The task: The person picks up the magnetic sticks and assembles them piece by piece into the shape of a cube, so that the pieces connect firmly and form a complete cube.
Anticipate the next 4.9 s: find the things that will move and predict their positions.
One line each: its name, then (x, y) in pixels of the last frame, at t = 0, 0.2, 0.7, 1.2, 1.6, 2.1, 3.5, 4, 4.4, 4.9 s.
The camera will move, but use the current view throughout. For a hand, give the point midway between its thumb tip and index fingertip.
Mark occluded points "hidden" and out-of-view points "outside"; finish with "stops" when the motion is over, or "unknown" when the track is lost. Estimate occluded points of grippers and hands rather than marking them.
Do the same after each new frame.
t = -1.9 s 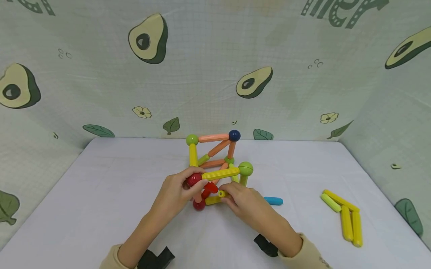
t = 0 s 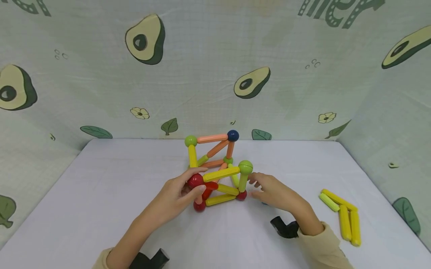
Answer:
long yellow magnetic stick: (228, 190) (228, 190) (221, 194) (199, 190) hidden hidden hidden hidden hidden hidden
long yellow magnetic stick: (355, 228) (355, 228) (355, 228) (355, 228) (355, 228) (355, 228) hidden hidden hidden (287, 189)
left hand: (207, 182) (206, 183) (195, 170) (184, 159) (187, 160) (198, 187) stops
right hand: (248, 192) (241, 194) (236, 211) (213, 216) (205, 215) (215, 214) unknown

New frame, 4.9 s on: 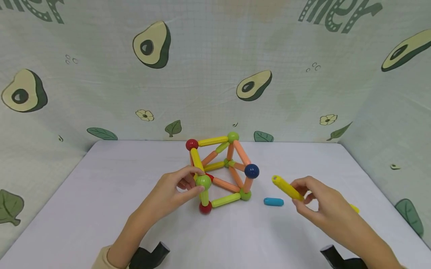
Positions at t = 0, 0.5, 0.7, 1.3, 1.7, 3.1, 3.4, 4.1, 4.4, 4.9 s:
long yellow magnetic stick: (288, 188) (228, 182) (225, 180) (227, 176) stops
long yellow magnetic stick: (344, 221) (344, 221) (344, 221) (344, 221) (344, 221) (344, 221) (332, 217) (304, 209) (293, 206) (239, 200)
right hand: (295, 198) (235, 185) (232, 182) (236, 178) (236, 179) (351, 212) unknown

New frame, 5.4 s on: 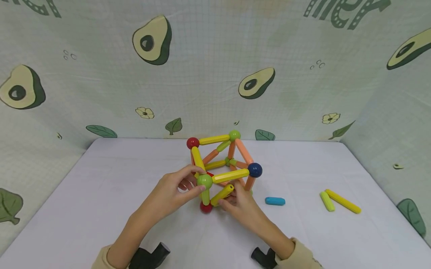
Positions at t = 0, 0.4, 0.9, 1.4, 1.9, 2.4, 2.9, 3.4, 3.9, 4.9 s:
short blue magnetic stick: (275, 201) (275, 201) (275, 201) (275, 201) (275, 201) (271, 201) (256, 197) (243, 186) (241, 183) (244, 191)
right hand: (223, 195) (223, 197) (222, 194) (239, 200) (273, 199) (271, 205) (258, 200) (246, 193) (245, 189) (245, 193)

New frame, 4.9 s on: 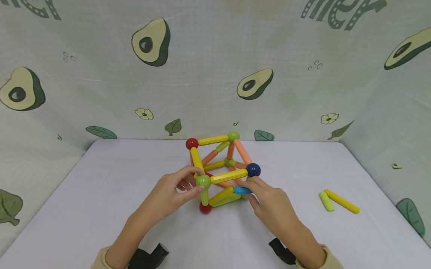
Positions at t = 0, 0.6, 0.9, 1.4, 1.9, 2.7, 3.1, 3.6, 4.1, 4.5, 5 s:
short blue magnetic stick: (242, 191) (239, 189) (241, 193) (258, 178) (265, 169) (241, 184) stops
right hand: (244, 193) (243, 191) (242, 195) (260, 180) (265, 170) (241, 188) (239, 188) (239, 189) (238, 189) (236, 189) (232, 192)

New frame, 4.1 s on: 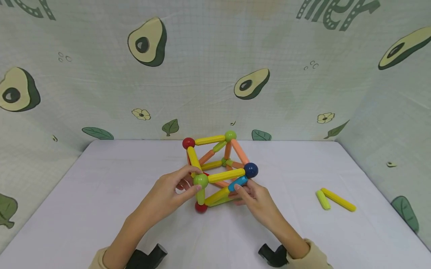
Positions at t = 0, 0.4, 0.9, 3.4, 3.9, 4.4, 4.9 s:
long yellow magnetic stick: (338, 200) (338, 200) (338, 200) (331, 186) (289, 165) (237, 169) (211, 158)
right hand: (235, 188) (234, 188) (230, 192) (334, 185) (292, 165) (244, 161) (215, 155)

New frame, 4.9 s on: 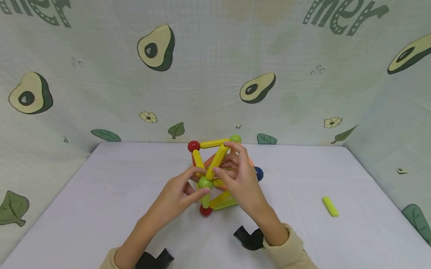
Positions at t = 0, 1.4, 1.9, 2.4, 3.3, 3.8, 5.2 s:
short light green magnetic stick: (330, 206) hidden hidden hidden (241, 135) (238, 135) (236, 139)
left hand: (209, 186) (213, 180) (214, 180) (214, 180) (214, 180) (215, 180) (218, 173)
right hand: (221, 158) (302, 183) unknown

